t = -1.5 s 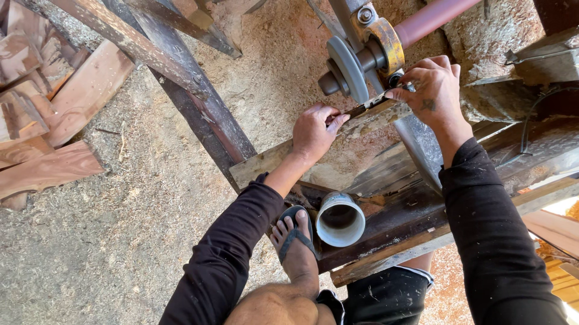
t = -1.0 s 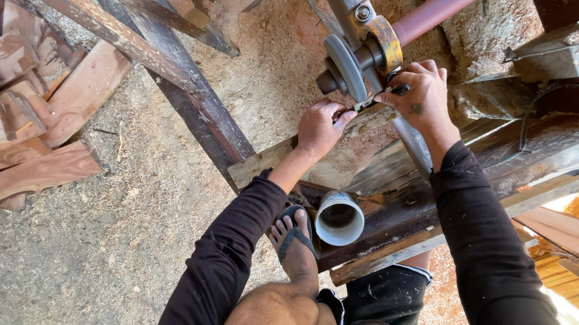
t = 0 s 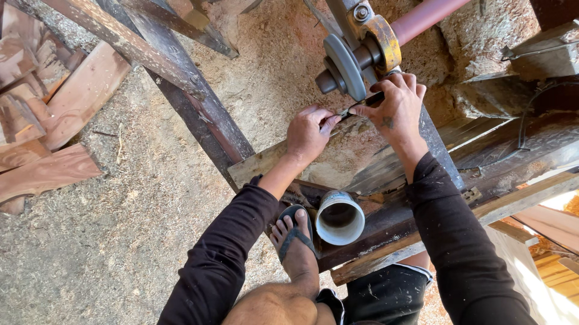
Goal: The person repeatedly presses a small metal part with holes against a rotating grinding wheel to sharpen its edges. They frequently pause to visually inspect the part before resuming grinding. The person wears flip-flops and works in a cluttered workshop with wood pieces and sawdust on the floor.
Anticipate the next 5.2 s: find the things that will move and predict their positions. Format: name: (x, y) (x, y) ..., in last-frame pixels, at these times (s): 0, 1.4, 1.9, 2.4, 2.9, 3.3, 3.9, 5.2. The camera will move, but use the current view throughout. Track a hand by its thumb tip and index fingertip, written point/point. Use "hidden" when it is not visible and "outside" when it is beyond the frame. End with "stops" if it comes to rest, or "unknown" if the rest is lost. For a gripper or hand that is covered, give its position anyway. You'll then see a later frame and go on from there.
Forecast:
small metal blade with holes: (342, 115) (365, 102) (360, 105) (351, 110) (341, 114) (341, 113) (358, 106) (356, 107)
small grey sharpening stone: (375, 98) (404, 84) (398, 89) (384, 95) (387, 93) (391, 91) (395, 89) (389, 93)
left hand: (343, 116)/(335, 117) (346, 111)/(336, 111) (360, 109)/(349, 108) (351, 111)/(343, 109) (342, 116)/(335, 116) (342, 116)/(335, 115) (349, 109)/(338, 107) (360, 108)/(349, 104)
right hand: (349, 115)/(373, 89) (377, 93)/(394, 80) (371, 98)/(388, 84) (358, 109)/(379, 87) (346, 115)/(374, 83) (347, 114)/(374, 82) (366, 101)/(382, 84) (361, 103)/(378, 85)

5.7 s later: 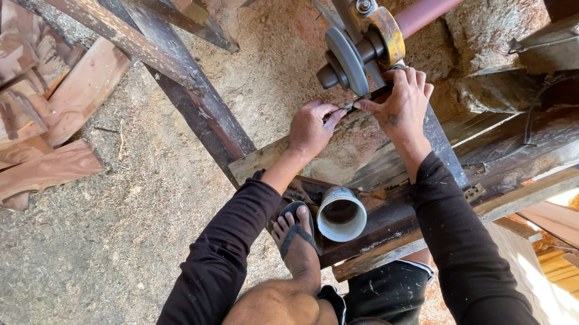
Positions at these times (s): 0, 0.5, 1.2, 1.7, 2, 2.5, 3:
small metal blade with holes: (348, 107) (343, 110) (358, 102) (366, 98) (369, 97) (362, 100) (361, 101)
small grey sharpening stone: hidden hidden (393, 87) (407, 80) (410, 79) (401, 82) (402, 123)
left hand: (349, 109)/(342, 108) (345, 112)/(337, 111) (362, 102)/(350, 99) (356, 105)/(342, 101) (356, 105)/(343, 102) (366, 103)/(353, 100) (361, 100)/(352, 101)
right hand: (351, 107)/(387, 72) (347, 108)/(387, 68) (362, 98)/(377, 79) (374, 88)/(392, 73) (378, 85)/(396, 69) (369, 91)/(387, 75) (400, 98)/(419, 87)

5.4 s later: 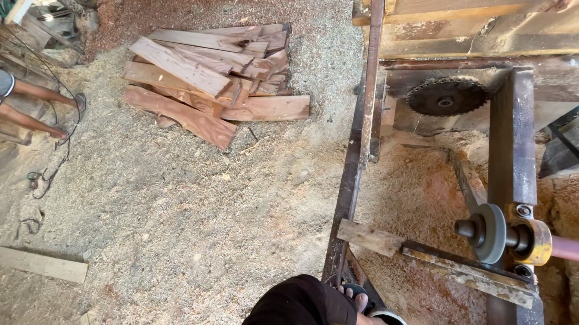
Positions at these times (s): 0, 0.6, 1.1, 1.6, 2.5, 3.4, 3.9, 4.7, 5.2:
small metal blade with holes: hidden hidden hidden outside (440, 314) outside outside outside outside

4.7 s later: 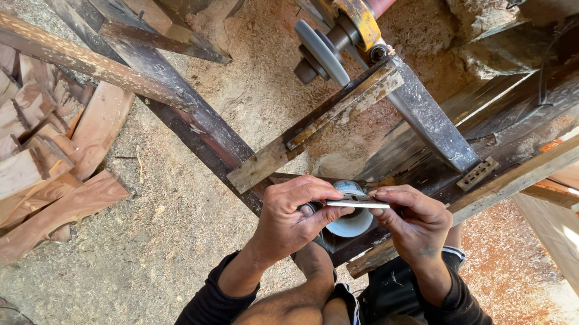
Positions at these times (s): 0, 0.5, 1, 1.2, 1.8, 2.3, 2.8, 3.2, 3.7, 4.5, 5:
small metal blade with holes: (356, 202) (360, 188) (357, 181) (355, 159) (342, 100) (347, 98) (352, 93) (357, 86) (363, 82) (352, 93) (344, 98)
small grey sharpening stone: hidden hidden hidden hidden (400, 104) (397, 98) (383, 78) (389, 68) (400, 58) (383, 71) hidden
left hand: (347, 212)/(342, 197) (340, 189)/(339, 182) (344, 181)/(341, 179) (340, 162)/(338, 157) (328, 107)/(325, 109) (335, 107)/(327, 110) (345, 102)/(335, 105) (356, 96)/(342, 94) (349, 98)/(336, 99) (348, 97)/(343, 99) (339, 104)/(333, 107)
right hand: (375, 208)/(378, 193) (379, 193)/(381, 180) (378, 176)/(377, 177) (376, 154)/(376, 150) (381, 105)/(389, 88) (375, 96)/(385, 73) (367, 88)/(376, 64) (369, 81)/(380, 62) (378, 72)/(389, 53) (360, 89)/(379, 55) (350, 95)/(379, 55)

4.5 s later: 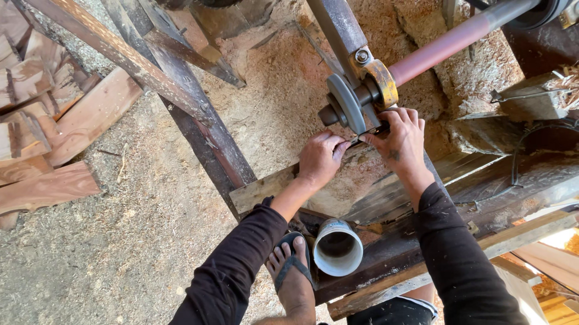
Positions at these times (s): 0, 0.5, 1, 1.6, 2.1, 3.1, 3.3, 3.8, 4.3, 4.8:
small metal blade with holes: (353, 141) (344, 144) (345, 145) (357, 138) (363, 133) (347, 144) (343, 145) (356, 138) (360, 135) (360, 135)
small grey sharpening stone: (383, 128) hidden hidden (393, 125) (400, 120) hidden hidden (383, 130) (396, 120) (395, 120)
left hand: (349, 144)/(344, 145) (339, 148)/(333, 150) (340, 149)/(333, 151) (341, 145)/(332, 145) (346, 144)/(335, 143) (343, 147)/(335, 148) (339, 147)/(332, 148) (354, 141)/(346, 141) (347, 143)/(335, 141) (350, 145)/(341, 142)
right hand: (361, 139)/(381, 114) (351, 143)/(381, 114) (350, 144)/(381, 116) (371, 134)/(385, 119) (379, 128)/(393, 114) (356, 143)/(381, 114) (351, 143)/(378, 115) (361, 140)/(376, 125) (373, 130)/(385, 117) (373, 130)/(386, 118)

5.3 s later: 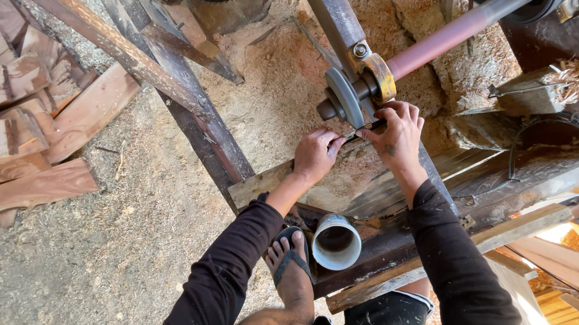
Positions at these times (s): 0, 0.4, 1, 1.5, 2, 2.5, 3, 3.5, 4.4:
small metal blade with holes: (351, 137) (340, 142) (355, 133) (361, 128) (359, 132) (352, 135) (343, 139) (345, 137) (362, 129)
small grey sharpening stone: (379, 125) (382, 124) (385, 123) (397, 116) (394, 120) (381, 124) hidden hidden (398, 117)
right hand: (359, 135)/(378, 116) (349, 139)/(374, 111) (362, 133)/(376, 117) (373, 124)/(387, 110) (370, 128)/(385, 114) (359, 136)/(380, 115) (350, 138)/(377, 110) (352, 139)/(375, 114) (374, 124)/(387, 110)

